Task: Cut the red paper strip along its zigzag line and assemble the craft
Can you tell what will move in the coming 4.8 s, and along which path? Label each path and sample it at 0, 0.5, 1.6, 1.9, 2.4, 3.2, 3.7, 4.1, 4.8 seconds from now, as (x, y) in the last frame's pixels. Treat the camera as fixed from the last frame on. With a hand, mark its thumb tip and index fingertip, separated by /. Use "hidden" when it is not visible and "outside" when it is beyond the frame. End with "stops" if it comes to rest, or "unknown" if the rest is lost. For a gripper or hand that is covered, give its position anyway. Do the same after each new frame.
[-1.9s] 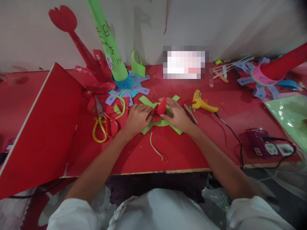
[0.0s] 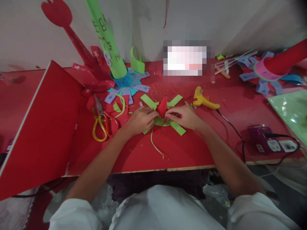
red zigzag paper strip: (161, 116) (160, 112) stops
left hand: (153, 116)/(158, 117) (154, 118)/(160, 117) (148, 109)/(152, 108) (147, 111)/(154, 106) (147, 107)/(147, 99) (161, 90)/(166, 91) (150, 106)/(153, 106) (146, 110)/(156, 111) (156, 112)/(157, 114)
right hand: (167, 115)/(164, 117) (167, 115)/(163, 116) (166, 112)/(163, 115) (167, 112)/(163, 114) (167, 113)/(163, 115) (171, 114)/(168, 115) (169, 111)/(164, 113) stops

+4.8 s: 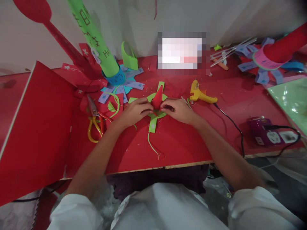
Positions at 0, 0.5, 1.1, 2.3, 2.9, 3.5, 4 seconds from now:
red paper cone on green cross-shaped base: (157, 103) (157, 102) (157, 103) (158, 101) (158, 101) (141, 87) (141, 87)
red zigzag paper strip: (157, 109) (158, 109) (157, 110) (158, 108) (158, 108) (160, 85) (167, 102)
left hand: (152, 110)/(153, 112) (152, 106)/(151, 109) (154, 110)/(154, 110) (153, 109)/(156, 111) (155, 109)/(157, 111) (148, 98)/(150, 99) (152, 119)/(153, 119)
right hand: (163, 109)/(160, 111) (163, 107)/(162, 107) (162, 109)/(160, 111) (161, 108)/(158, 109) (160, 108)/(158, 109) (174, 97)/(166, 93) (174, 113)/(168, 114)

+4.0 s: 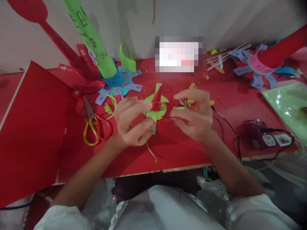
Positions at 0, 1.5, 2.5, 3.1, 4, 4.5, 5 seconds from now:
red zigzag paper strip: (164, 105) (158, 114) (165, 117) (162, 119) (160, 122) (160, 125) (161, 127)
left hand: (149, 122)/(151, 122) (147, 113)/(154, 112) (150, 121)/(147, 121) (145, 124)/(158, 121) (150, 118)/(147, 118) (158, 123)/(159, 125) (153, 125)/(157, 119)
right hand: (171, 117)/(166, 117) (165, 121)/(163, 123) (179, 110)/(178, 111) (171, 111)/(169, 114) (167, 116)/(168, 113) (162, 122)/(162, 119) (162, 126)/(158, 113)

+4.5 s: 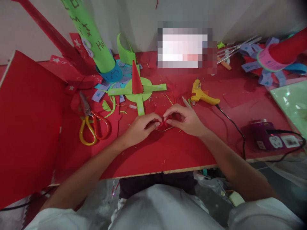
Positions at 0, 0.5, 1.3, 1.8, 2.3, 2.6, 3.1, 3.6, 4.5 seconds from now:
left hand: (160, 123)/(160, 124) (154, 124)/(159, 118) (160, 130)/(157, 129) (155, 119)/(154, 119) (155, 123)/(164, 105) (159, 127)/(169, 110) (158, 122)/(165, 107) (160, 123)/(164, 117) (157, 126)/(164, 111)
right hand: (165, 121)/(164, 118) (164, 126)/(160, 111) (159, 129)/(154, 111) (161, 120)/(163, 121) (162, 122)/(163, 122) (160, 129)/(161, 122) (159, 129)/(163, 128) (160, 125)/(164, 122) (163, 121)/(165, 118)

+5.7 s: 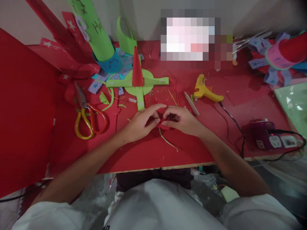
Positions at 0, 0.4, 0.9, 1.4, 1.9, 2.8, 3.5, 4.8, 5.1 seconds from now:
yellow hot glue gun: (204, 91) (204, 91) (204, 91) (205, 90) (206, 96) (188, 118) (188, 120) (192, 120) (210, 122)
left hand: (158, 120)/(166, 108) (157, 119)/(165, 107) (157, 117)/(163, 108) (157, 117)/(162, 108) (155, 116)/(162, 107) (155, 117)/(162, 106) (156, 117)/(157, 113) stops
right hand: (159, 124)/(165, 122) (173, 110)/(172, 118) (204, 93)/(204, 89) (209, 99)/(206, 87) (192, 99)/(195, 100) (180, 117)/(182, 113) (184, 116)/(183, 115) (182, 120)/(184, 115) (196, 120)/(195, 114)

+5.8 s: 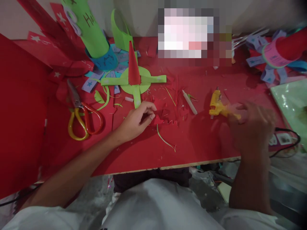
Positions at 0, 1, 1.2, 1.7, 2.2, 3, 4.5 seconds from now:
red zigzag paper strip: (165, 121) (163, 124) (161, 125) (160, 126) (158, 126) (159, 125) (158, 123)
left hand: (153, 115)/(154, 112) (148, 107)/(144, 101) (148, 109)/(145, 102) (149, 110)/(147, 103) (148, 108)/(146, 103) (156, 117)/(155, 113) (154, 120)/(157, 118)
right hand: (228, 115)/(232, 104) (169, 120)/(164, 116) (170, 125)/(168, 123) (168, 128)/(164, 126) (169, 128)/(164, 131) (168, 125)/(167, 124) (155, 127)/(157, 123)

